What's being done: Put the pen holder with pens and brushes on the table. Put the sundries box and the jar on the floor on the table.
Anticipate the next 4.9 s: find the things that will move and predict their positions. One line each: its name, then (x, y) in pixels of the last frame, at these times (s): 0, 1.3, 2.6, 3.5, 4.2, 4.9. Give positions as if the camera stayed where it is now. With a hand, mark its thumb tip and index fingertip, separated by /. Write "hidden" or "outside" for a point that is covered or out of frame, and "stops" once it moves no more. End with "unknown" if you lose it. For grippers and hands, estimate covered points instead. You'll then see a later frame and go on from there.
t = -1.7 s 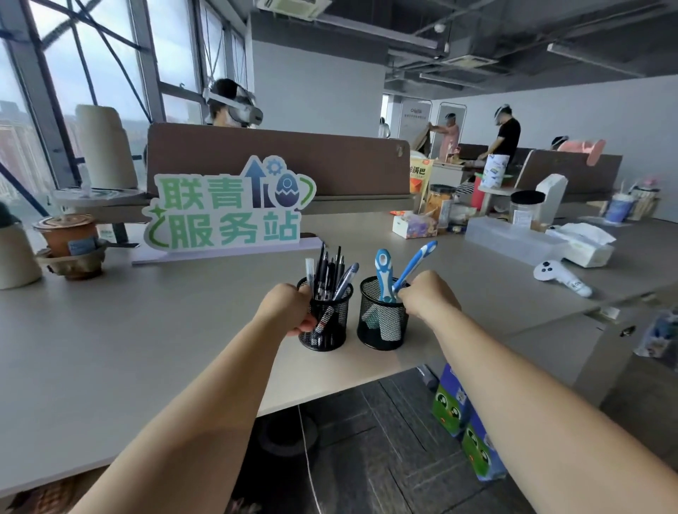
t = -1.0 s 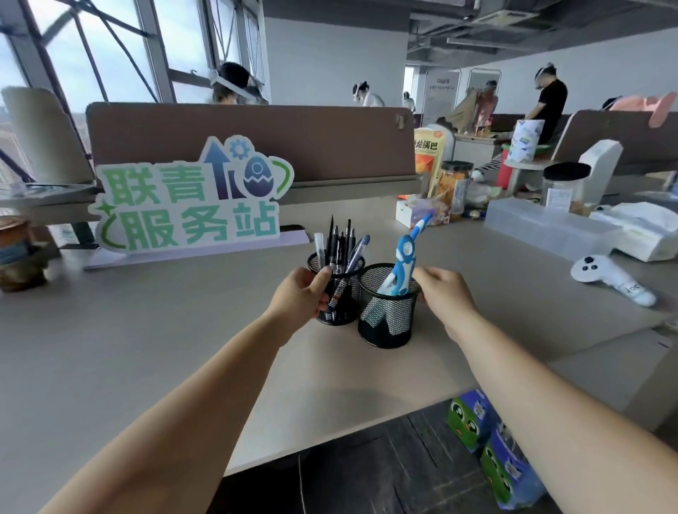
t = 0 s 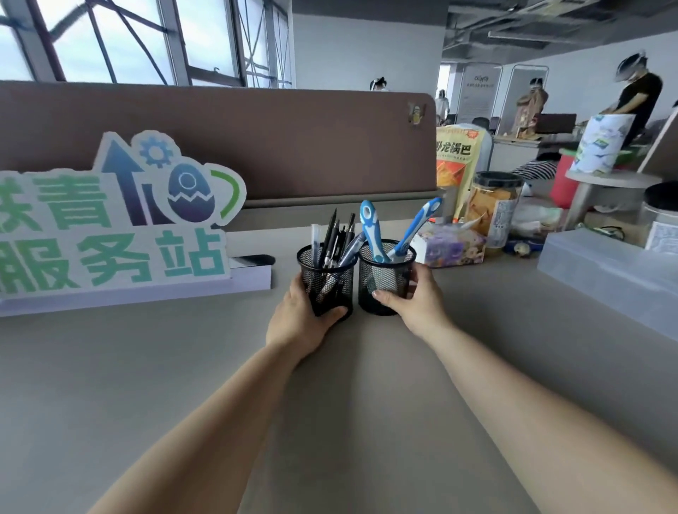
black mesh holder with pens: (327, 281) (365, 247) (294, 297) hidden hidden hidden
black mesh holder with blue brushes: (386, 278) (402, 243) (352, 296) hidden hidden hidden
left hand: (344, 306)/(303, 269) (353, 268)/(333, 264) outside unknown
right hand: (370, 297)/(398, 271) (397, 271)/(405, 259) outside/(122, 497) unknown

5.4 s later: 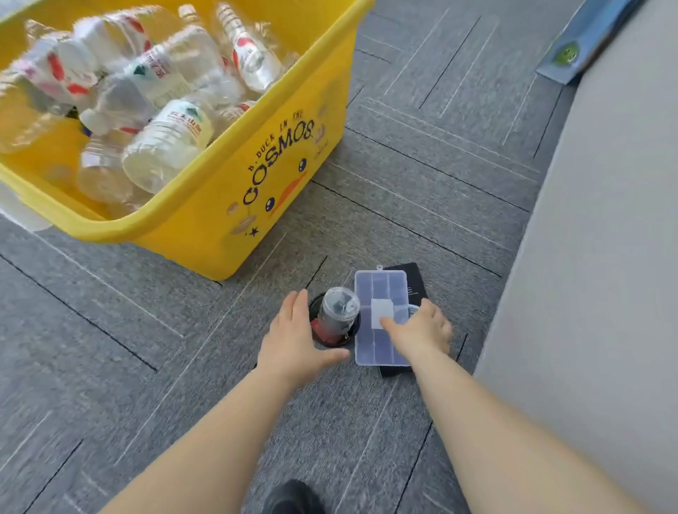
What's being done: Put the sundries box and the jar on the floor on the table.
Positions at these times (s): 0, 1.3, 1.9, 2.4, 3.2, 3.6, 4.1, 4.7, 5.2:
black mesh holder with red item: (332, 323) (338, 327) (299, 338) hidden hidden hidden hidden hidden hidden
small clear jar of clips: (338, 308) (341, 309) (290, 314) hidden hidden hidden hidden hidden hidden
clear plastic compartment box: (381, 317) (386, 320) (365, 311) hidden hidden hidden hidden hidden hidden
black notebook: (404, 316) (403, 331) (396, 320) (505, 378) hidden hidden hidden hidden hidden
left hand: (349, 349)/(301, 284) (355, 344)/(321, 290) (323, 356)/(281, 301) unknown
right hand: (384, 313)/(430, 297) (388, 329)/(426, 332) (370, 320)/(413, 311) unknown

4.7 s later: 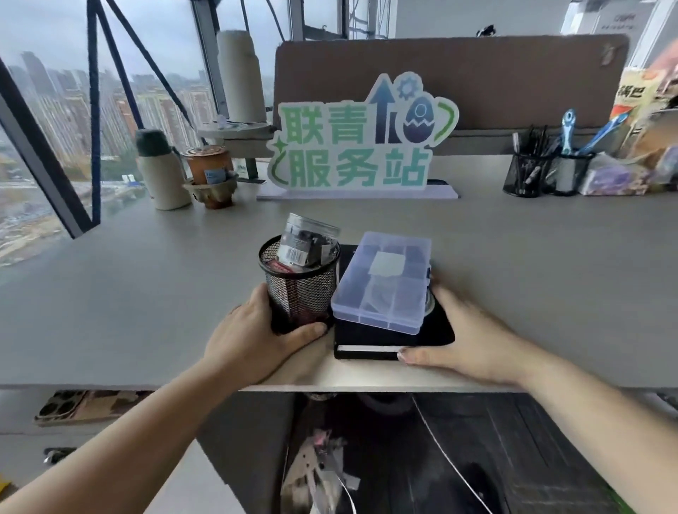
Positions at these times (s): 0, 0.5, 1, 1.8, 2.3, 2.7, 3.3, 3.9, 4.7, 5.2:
black mesh holder with red item: (301, 288) (419, 266) (482, 259) (545, 215) (565, 207) (556, 196) (556, 198) (556, 198) (556, 198) (551, 192)
small clear jar of clips: (306, 243) (431, 225) (497, 221) (560, 180) (582, 173) (570, 165) (571, 166) (571, 166) (571, 166) (575, 154)
clear plastic compartment box: (385, 280) (495, 264) (552, 259) (613, 218) (603, 213) (612, 202) (621, 204) (659, 211) (672, 209) (672, 209)
black notebook: (390, 307) (490, 293) (539, 293) (590, 246) (580, 241) (578, 229) (578, 229) (605, 215) (628, 208) (628, 208)
coiled white cable: (400, 298) (512, 280) (575, 274) (638, 230) (627, 225) (614, 209) (614, 209) (626, 207) (623, 208) (622, 209)
left hand: (326, 322)/(284, 293) (444, 295)/(394, 270) (508, 286)/(457, 265) (551, 237)/(518, 226) (617, 248)/(520, 213) (594, 224)/(517, 211) (628, 242)/(600, 210) (603, 228)/(605, 214) (562, 212)/(516, 194) (562, 208)/(522, 190)
right hand: (396, 357)/(408, 270) (519, 332)/(519, 263) (602, 322)/(581, 248) (665, 262)/(638, 213) (630, 242)/(621, 204) (640, 228)/(630, 194) (657, 226)/(646, 204) outside (614, 186)/(609, 172) (568, 155)/(573, 145)

